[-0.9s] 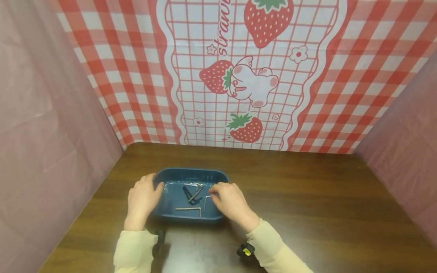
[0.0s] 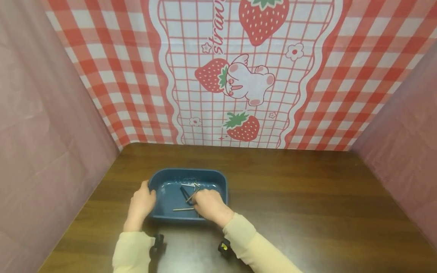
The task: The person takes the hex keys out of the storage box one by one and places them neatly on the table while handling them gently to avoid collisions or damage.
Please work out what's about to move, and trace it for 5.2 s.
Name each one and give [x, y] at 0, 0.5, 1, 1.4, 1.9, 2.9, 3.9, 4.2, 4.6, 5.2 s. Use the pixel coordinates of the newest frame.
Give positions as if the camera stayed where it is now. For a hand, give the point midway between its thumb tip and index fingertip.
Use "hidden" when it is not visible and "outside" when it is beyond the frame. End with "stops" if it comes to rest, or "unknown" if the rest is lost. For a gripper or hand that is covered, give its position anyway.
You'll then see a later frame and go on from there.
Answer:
long silver hex key: [186, 209] [186, 209] [186, 209] [186, 207] [188, 204] [192, 203] [192, 198] [193, 197] [195, 194] [201, 188]
right hand: [200, 205] [200, 204] [200, 205] [200, 205] [200, 202] [204, 201] [204, 197] [205, 197] [206, 195] [209, 190]

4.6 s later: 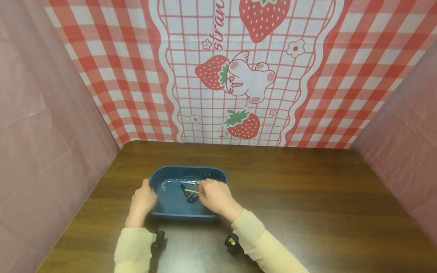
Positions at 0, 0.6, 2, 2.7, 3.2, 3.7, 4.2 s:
long silver hex key: [195, 192] [202, 186] [216, 174] [227, 171] [237, 173] [240, 181] [241, 187]
right hand: [206, 193] [209, 188] [220, 175] [231, 173] [240, 175] [244, 181] [244, 187]

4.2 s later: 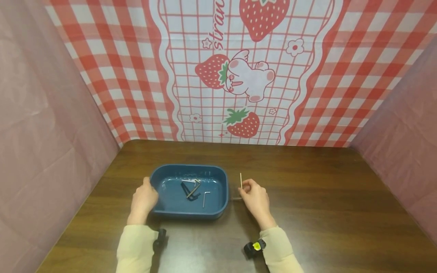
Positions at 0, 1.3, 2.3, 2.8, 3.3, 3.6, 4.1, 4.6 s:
long silver hex key: [241, 185] [237, 194] [236, 196] stops
right hand: [244, 186] [242, 192] [242, 192] [243, 192] [240, 180] [230, 174] [213, 175] [206, 181]

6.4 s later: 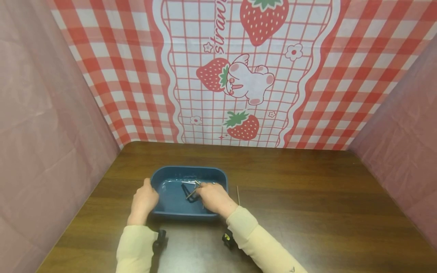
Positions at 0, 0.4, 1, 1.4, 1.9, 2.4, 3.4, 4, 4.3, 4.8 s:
small silver hex key: [203, 206] [203, 206] [202, 206] [201, 207] [201, 206] [200, 200] [202, 192] [204, 189] [205, 186] [206, 182]
right hand: [204, 195] [205, 196] [210, 196] [211, 195] [211, 201] [208, 197] [208, 192] [206, 187] [207, 185] [209, 181]

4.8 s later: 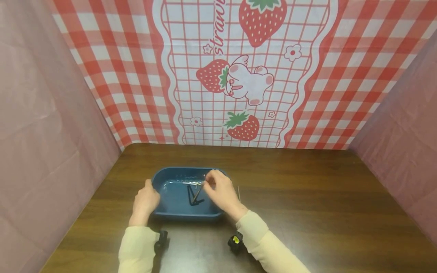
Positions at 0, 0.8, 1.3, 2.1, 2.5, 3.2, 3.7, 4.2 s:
small silver hex key: [206, 182] [224, 180] [239, 181] [248, 198] [248, 201] stops
right hand: [210, 182] [228, 177] [241, 179] [250, 191] stops

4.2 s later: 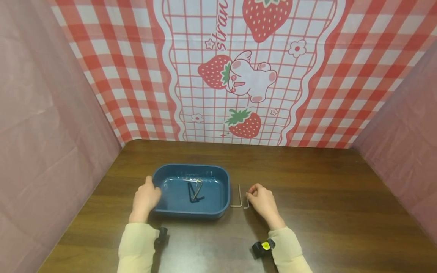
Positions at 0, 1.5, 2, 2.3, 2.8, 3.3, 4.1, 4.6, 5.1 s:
right hand: [252, 193] [214, 179] [205, 187] [202, 192] [204, 192] [206, 192] [202, 191] [203, 186] [205, 184]

